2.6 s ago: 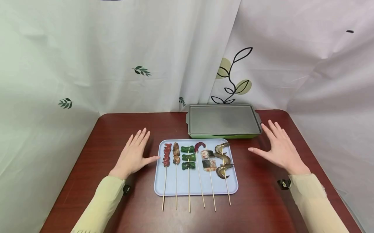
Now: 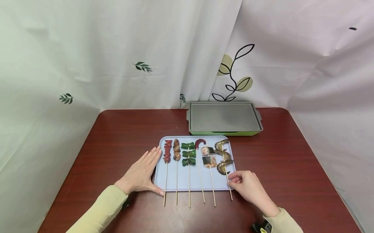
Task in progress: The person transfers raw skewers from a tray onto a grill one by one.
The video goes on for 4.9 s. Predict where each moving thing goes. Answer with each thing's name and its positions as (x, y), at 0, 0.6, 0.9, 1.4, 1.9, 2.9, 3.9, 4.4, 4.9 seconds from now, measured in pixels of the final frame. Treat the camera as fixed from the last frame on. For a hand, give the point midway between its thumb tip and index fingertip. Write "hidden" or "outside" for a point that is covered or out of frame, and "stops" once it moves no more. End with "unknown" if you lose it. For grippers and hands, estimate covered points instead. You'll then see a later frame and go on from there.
shrimp skewer: (224, 160) (225, 159) (226, 159) (228, 161) (243, 131) (249, 118) stops
right hand: (226, 184) (229, 182) (229, 182) (234, 184) (249, 156) (253, 135) (253, 129) (238, 145) (221, 165)

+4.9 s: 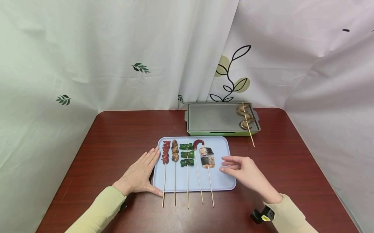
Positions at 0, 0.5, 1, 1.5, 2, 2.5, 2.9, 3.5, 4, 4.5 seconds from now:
fish chunk skewer: (208, 162) (208, 162) (208, 162) (208, 162) (209, 160) (210, 161) (213, 160) (229, 126) (235, 113) (233, 116)
right hand: (220, 166) (210, 180) (208, 183) (208, 183) (212, 181) (214, 183) (218, 183) (233, 152) (238, 129) (236, 130)

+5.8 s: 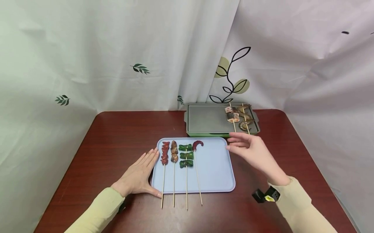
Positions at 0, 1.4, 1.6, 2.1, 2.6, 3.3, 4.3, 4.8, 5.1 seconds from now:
red octopus tentacle skewer: (195, 154) (195, 154) (195, 154) (196, 154) (199, 152) (214, 118) (220, 114) stops
right hand: (226, 142) (194, 185) (194, 184) (199, 182) (206, 182) (221, 151) (223, 132) (222, 132) (226, 122)

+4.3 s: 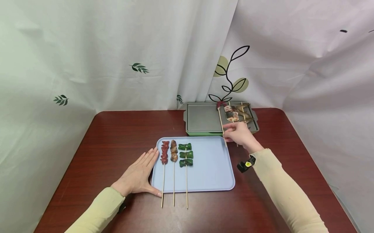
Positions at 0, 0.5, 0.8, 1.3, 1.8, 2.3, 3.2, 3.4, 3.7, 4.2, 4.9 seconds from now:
right hand: (222, 131) (222, 131) (225, 121) (218, 138) (200, 166) (185, 184) (183, 187) (184, 187) (184, 186) (192, 184) (203, 185)

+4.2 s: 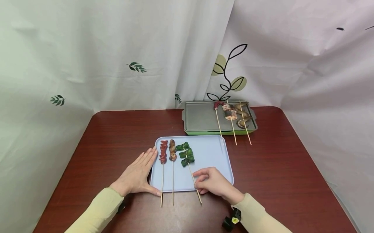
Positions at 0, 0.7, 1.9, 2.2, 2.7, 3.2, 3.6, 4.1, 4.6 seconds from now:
green pepper skewer: (187, 157) (190, 157) (202, 125) (205, 114) (208, 109) (210, 114) stops
right hand: (191, 183) (202, 184) (211, 157) (211, 144) (210, 133) (211, 134) (211, 133) (211, 134) (211, 129)

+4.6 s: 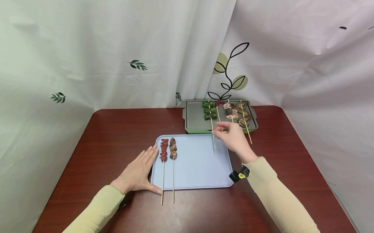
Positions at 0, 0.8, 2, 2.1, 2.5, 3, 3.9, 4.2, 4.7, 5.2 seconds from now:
brown meat skewer: (174, 154) (174, 154) (174, 154) (173, 154) (174, 154) (173, 154) (177, 154) (178, 154) (179, 150) (184, 138)
right hand: (212, 128) (193, 151) (170, 178) (170, 178) (170, 179) (169, 179) (178, 178) (181, 178) (183, 174) (188, 164)

